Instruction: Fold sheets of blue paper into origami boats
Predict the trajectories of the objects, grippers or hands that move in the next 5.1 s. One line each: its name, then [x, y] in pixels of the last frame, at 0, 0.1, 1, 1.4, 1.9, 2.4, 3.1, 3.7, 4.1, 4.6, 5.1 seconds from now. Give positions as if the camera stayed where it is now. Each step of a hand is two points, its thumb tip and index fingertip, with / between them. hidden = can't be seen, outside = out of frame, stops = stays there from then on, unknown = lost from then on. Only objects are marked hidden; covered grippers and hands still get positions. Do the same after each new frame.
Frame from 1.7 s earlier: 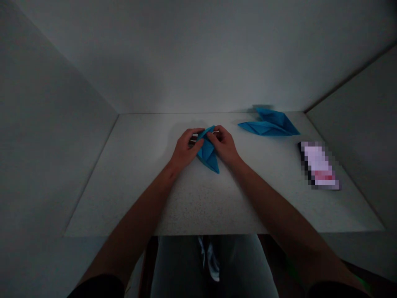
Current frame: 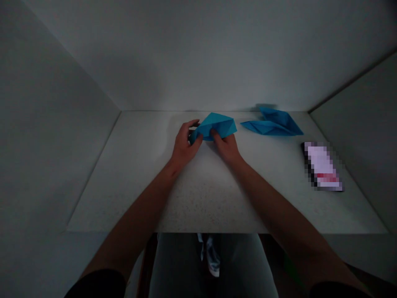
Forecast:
blue origami paper: [214, 127] [212, 126] [204, 136] [206, 144] [204, 144] [201, 135] [195, 129] [204, 117] [200, 112] [195, 109] [159, 128]
left hand: [203, 134]/[199, 121] [200, 131]/[196, 121] [190, 126]/[187, 123] [202, 136]/[204, 129] [200, 132]/[198, 132] [162, 119]/[167, 126] [147, 116]/[151, 122] [175, 116]/[174, 129] [171, 110]/[168, 126] [157, 103]/[156, 121] [112, 120]/[108, 132]
right hand: [210, 129]/[210, 131] [209, 130]/[208, 131] [212, 128]/[212, 131] [210, 130]/[207, 131] [209, 131]/[207, 134] [220, 125]/[218, 123] [229, 120]/[225, 118] [239, 119]/[234, 114] [225, 121]/[221, 118] [219, 126]/[212, 125] [209, 130]/[210, 130]

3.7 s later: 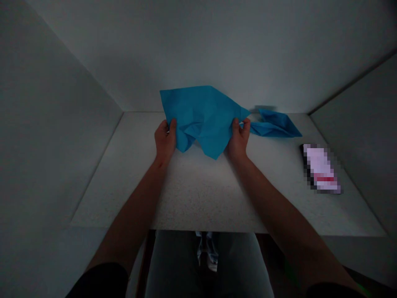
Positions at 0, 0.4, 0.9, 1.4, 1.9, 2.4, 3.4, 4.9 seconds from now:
blue origami paper: [203, 118] [198, 114] [193, 111] [160, 129] [143, 182] [136, 171] [130, 169] [130, 169]
blue origami paper: [265, 130] [265, 130] [265, 130] [265, 130] [265, 130] [265, 130] [269, 130] [207, 146]
left hand: [175, 117]/[174, 130] [171, 111]/[168, 126] [157, 105]/[157, 122] [115, 120]/[111, 132] [160, 166]/[147, 153] [145, 166]/[140, 150] [266, 124]/[269, 117] [204, 130]/[201, 120]
right hand: [238, 120]/[233, 116] [223, 122]/[220, 119] [217, 128]/[211, 126] [208, 131]/[209, 131] [206, 132]/[208, 133] [207, 132]/[207, 134] [211, 119]/[207, 129] [210, 127]/[208, 135]

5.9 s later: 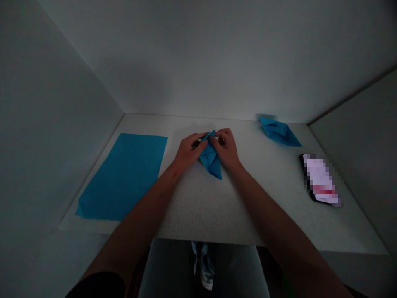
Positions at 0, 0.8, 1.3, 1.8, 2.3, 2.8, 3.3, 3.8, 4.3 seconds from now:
blue origami paper: [210, 156] [213, 146] [212, 145] [209, 142] [208, 136] [209, 140] [205, 143] [210, 140] [211, 132]
left hand: [207, 140]/[210, 134] [212, 149]/[213, 141] [215, 147]/[212, 146] [209, 138]/[204, 142] [203, 131]/[204, 133] [197, 125]/[200, 134] [191, 125]/[199, 131] [198, 128]/[196, 135] [208, 139]/[202, 137]
right hand: [208, 137]/[212, 138] [228, 126]/[228, 135] [225, 127]/[221, 134] [219, 129]/[219, 129] [218, 133]/[212, 127] [215, 136]/[213, 125] [213, 136]/[211, 125] [217, 135]/[223, 118] [218, 135]/[223, 129]

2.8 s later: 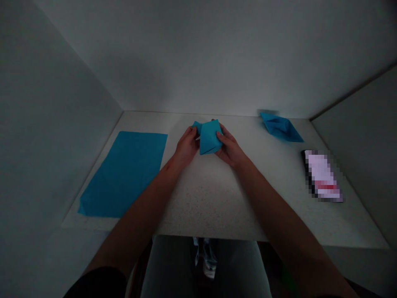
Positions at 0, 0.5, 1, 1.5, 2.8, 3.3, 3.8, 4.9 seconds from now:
blue origami paper: [209, 137] [205, 140] [211, 137] [212, 128] [219, 140] [212, 135] [214, 136] [175, 132]
left hand: [197, 122]/[200, 131] [191, 122]/[199, 128] [198, 124]/[197, 132] [208, 136]/[203, 134] [211, 145]/[216, 137] [199, 128]/[196, 128] [196, 126]/[197, 125] [142, 128]/[142, 119]
right hand: [216, 132]/[213, 122] [213, 133]/[211, 122] [217, 132]/[224, 114] [219, 132]/[224, 125] [224, 127]/[224, 127] [238, 123]/[232, 130] [241, 122]/[237, 125] [240, 117]/[240, 123]

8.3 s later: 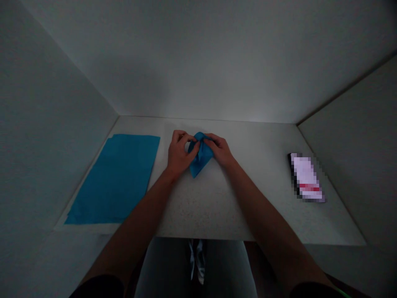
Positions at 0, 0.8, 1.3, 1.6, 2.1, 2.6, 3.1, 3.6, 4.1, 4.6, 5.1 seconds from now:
blue origami paper: [201, 154] [195, 155] [193, 156] [194, 154] [195, 155] [193, 156] [193, 156] [193, 154] [194, 147] [200, 147] [201, 145]
left hand: [196, 143]/[194, 141] [195, 141]/[191, 136] [193, 145]/[189, 137] [192, 143]/[192, 141] [195, 141]/[190, 137] [194, 142]/[190, 137] [194, 142]/[188, 136] [192, 138]/[189, 140] [182, 128]/[182, 134] [196, 139]/[188, 132] [192, 139]/[189, 141]
right hand: [203, 140]/[198, 137] [199, 151]/[198, 131] [198, 153]/[199, 140] [198, 151]/[200, 138] [200, 148]/[200, 141] [197, 152]/[199, 141] [196, 156]/[198, 140] [196, 153]/[199, 138] [201, 145]/[204, 133] [204, 140]/[206, 132] [210, 134]/[211, 134]

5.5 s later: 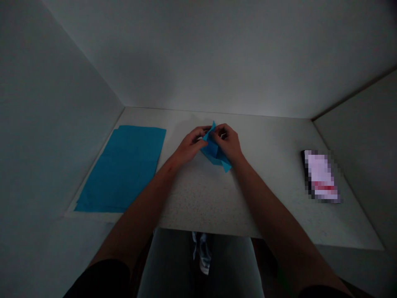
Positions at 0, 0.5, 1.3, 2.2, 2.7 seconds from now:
blue origami paper: [214, 149] [212, 134] [210, 130] [219, 124] [230, 156]
left hand: [209, 142]/[204, 142] [198, 132]/[194, 131] [185, 122]/[183, 123] [184, 121]/[181, 124] [219, 157]/[218, 143]
right hand: [210, 133]/[214, 133] [231, 119]/[231, 126] [248, 118]/[236, 119] [252, 121]/[250, 126] [253, 137]/[258, 129]

